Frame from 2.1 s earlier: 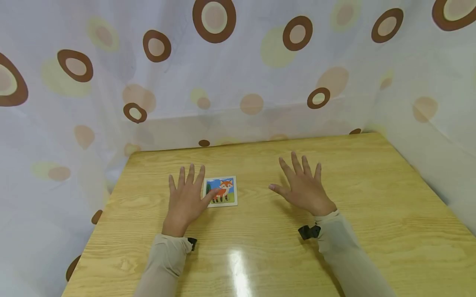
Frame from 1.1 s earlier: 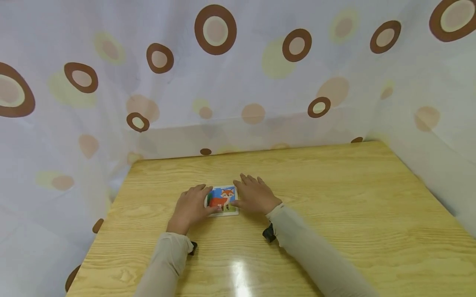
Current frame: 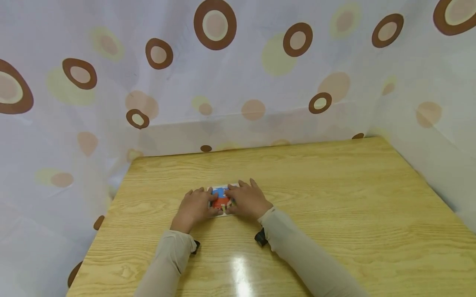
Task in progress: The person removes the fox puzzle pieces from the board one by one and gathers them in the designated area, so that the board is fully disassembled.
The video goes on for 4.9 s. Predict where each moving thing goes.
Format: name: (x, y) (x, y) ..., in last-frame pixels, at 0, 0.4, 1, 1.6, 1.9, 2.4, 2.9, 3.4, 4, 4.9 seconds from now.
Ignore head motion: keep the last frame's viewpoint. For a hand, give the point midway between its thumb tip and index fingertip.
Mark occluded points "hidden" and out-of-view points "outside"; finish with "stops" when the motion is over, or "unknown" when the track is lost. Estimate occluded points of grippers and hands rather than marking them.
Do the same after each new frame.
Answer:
square fox puzzle board: (222, 200) (225, 204) (228, 207) (231, 211) (233, 214) (238, 221) (246, 229) (253, 235) stops
blue puzzle piece with fox ear: (221, 192) (223, 196) (226, 198) (229, 202) (232, 205) (237, 210) (245, 218) (251, 223) (252, 224) hidden
left hand: (226, 201) (229, 206) (232, 214) (235, 215) (236, 222) (242, 224) (248, 233) (251, 239) (246, 231) (245, 233)

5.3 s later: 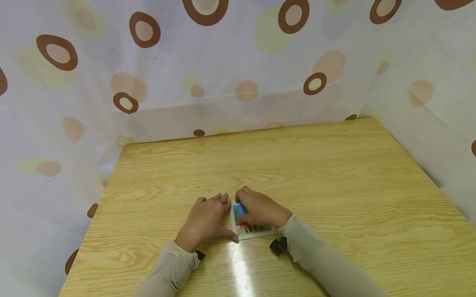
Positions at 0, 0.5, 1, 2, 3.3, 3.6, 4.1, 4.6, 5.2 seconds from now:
blue and green puzzle piece: (239, 209) (238, 207) (238, 207) (253, 191) (269, 183) stops
right hand: (243, 209) (241, 206) (241, 205) (255, 190) (273, 180) (273, 180) (269, 178) (247, 193) (237, 205)

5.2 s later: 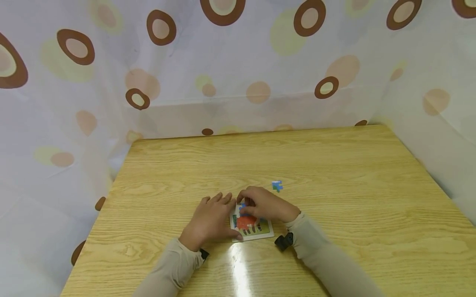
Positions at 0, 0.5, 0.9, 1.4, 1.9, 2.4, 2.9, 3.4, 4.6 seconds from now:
blue puzzle piece with fox ear: (244, 207) (245, 209) (244, 209) (245, 209) (246, 207) (249, 204) (254, 197) (277, 182) (291, 184)
right hand: (244, 205) (245, 209) (246, 209) (248, 208) (248, 207) (250, 204) (254, 195) (277, 179) (295, 180)

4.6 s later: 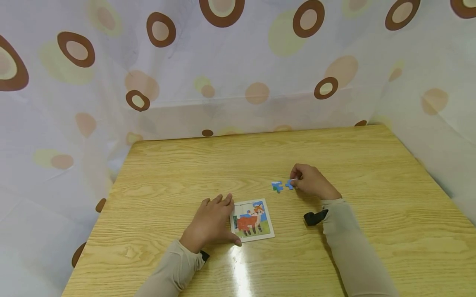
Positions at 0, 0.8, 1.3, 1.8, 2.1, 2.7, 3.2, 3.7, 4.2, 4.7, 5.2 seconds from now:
puzzle piece with fox face: (258, 208) (254, 210) (250, 209) (250, 209) (250, 207) (250, 207) (250, 207) (250, 207) (249, 206) (249, 204) (250, 199)
right hand: (295, 180) (293, 179) (290, 176) (264, 188) (251, 200) (248, 207) (249, 205) (250, 206) (250, 210) (249, 208) (248, 200)

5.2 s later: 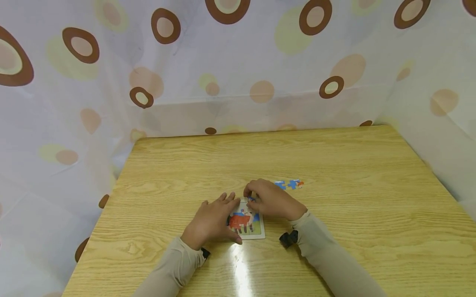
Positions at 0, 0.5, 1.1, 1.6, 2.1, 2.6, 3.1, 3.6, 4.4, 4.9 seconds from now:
puzzle piece with fox face: (253, 198) (266, 187) (304, 180) (312, 180) (309, 180) (310, 181) stops
right hand: (251, 199) (266, 188) (302, 182) (311, 182) (308, 182) (307, 182) (270, 194) (255, 208) (257, 206) (242, 213)

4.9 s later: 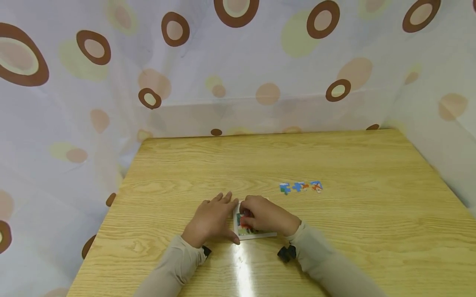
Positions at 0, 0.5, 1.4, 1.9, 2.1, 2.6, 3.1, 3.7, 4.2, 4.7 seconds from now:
green, blue and orange puzzle piece: (241, 219) (241, 219) (244, 217) (244, 217) (243, 218) (244, 214) (251, 210) (281, 207) (288, 203) (287, 202)
right hand: (247, 214) (249, 216) (247, 213) (248, 214) (248, 215) (249, 211) (254, 207) (284, 203) (291, 199) (290, 200)

